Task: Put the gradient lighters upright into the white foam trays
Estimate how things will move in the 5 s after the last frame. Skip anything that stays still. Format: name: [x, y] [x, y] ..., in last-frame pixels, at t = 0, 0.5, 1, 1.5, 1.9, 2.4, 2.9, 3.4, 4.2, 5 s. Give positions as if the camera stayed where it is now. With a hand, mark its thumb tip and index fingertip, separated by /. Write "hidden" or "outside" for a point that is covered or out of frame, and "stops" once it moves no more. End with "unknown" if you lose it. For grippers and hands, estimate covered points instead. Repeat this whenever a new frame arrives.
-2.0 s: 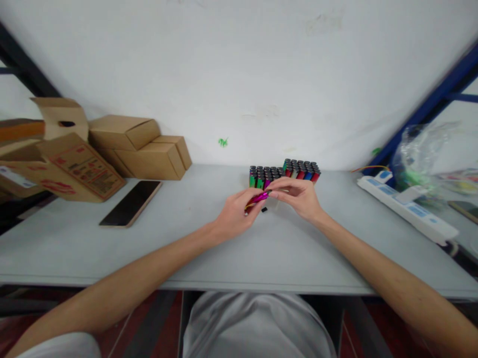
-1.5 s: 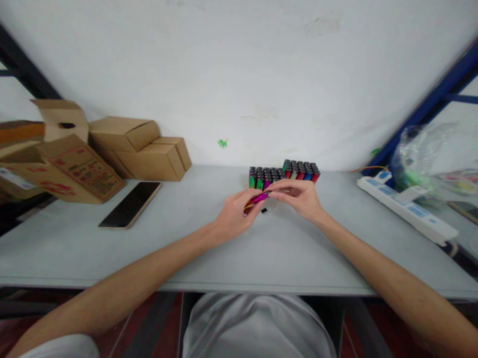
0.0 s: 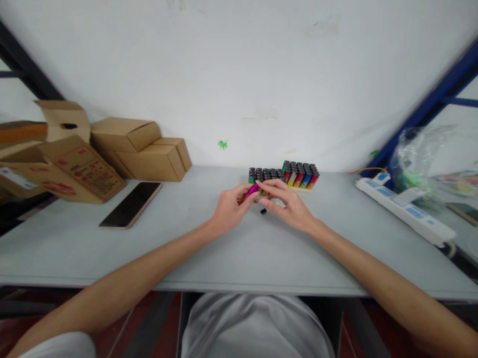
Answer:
magenta-to-yellow gradient lighter: [249, 193] [250, 194] [250, 197] [254, 203] [259, 204] [260, 205] [259, 208] [258, 203] stops
small black lighter cap: [263, 211] [263, 211] [265, 213] [266, 195] [271, 191] [268, 198] [266, 201] [264, 192] [264, 196] hidden
left hand: [259, 195]/[261, 190] [260, 196]/[258, 186] [263, 195]/[253, 186] [268, 203]/[258, 192] [270, 206]/[261, 194] [272, 213]/[264, 200] [271, 215]/[266, 204] [271, 205]/[260, 195] [272, 210]/[263, 198] [268, 206]/[265, 196]
right hand: [263, 201]/[255, 184] [272, 183]/[255, 186] [266, 218]/[262, 217] [270, 198]/[265, 196] [272, 198]/[270, 189] [270, 207]/[268, 196] [268, 211]/[269, 201] [268, 197]/[265, 192] [267, 200]/[265, 197] [267, 199]/[264, 197]

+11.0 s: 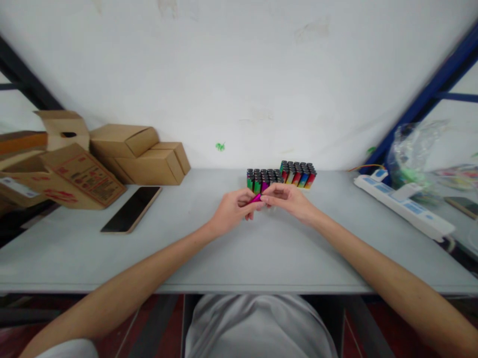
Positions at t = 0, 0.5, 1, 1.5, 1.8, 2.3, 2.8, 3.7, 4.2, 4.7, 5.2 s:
magenta-to-yellow gradient lighter: [255, 201] [249, 200] [242, 201] [243, 201] [244, 201] [240, 193] [244, 196] [241, 197] [241, 197] [245, 200] [251, 199]
small black lighter cap: hidden [258, 195] [248, 195] [249, 197] [251, 196] [246, 187] hidden hidden hidden hidden hidden
left hand: [264, 204]/[257, 205] [263, 203]/[256, 207] [255, 199]/[239, 211] [252, 201]/[241, 210] [256, 200]/[243, 210] [255, 191]/[248, 198] [252, 183]/[249, 192] [249, 184]/[248, 196] [249, 188]/[248, 198] [259, 197]/[254, 206] [264, 201]/[264, 202]
right hand: [262, 201]/[263, 200] [265, 191]/[260, 195] [263, 196]/[259, 196] [262, 201]/[258, 197] [262, 203]/[258, 200] [263, 204]/[261, 204] [263, 205]/[262, 205] [264, 205]/[263, 206] [263, 205]/[262, 205] [263, 197]/[258, 196] [265, 196]/[261, 195]

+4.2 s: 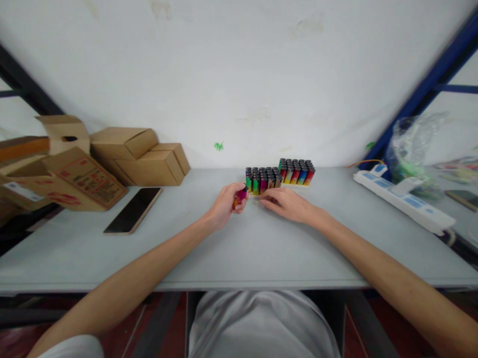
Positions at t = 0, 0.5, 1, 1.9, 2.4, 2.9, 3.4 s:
magenta-to-yellow gradient lighter: [240, 196] [244, 198] [249, 198] [251, 201] [253, 199] [253, 202] [255, 198]
left hand: [247, 187]/[246, 196] [257, 195]/[253, 204] [262, 199]/[262, 200] [262, 202]/[263, 202] [267, 203]/[266, 202] [266, 207]/[264, 209] [263, 206]/[259, 212]
right hand: [262, 203]/[261, 203] [261, 195]/[257, 194] [263, 194]/[260, 193] [261, 198]/[258, 192] [261, 197]/[260, 191] [261, 202]/[258, 196] [260, 200]/[258, 192]

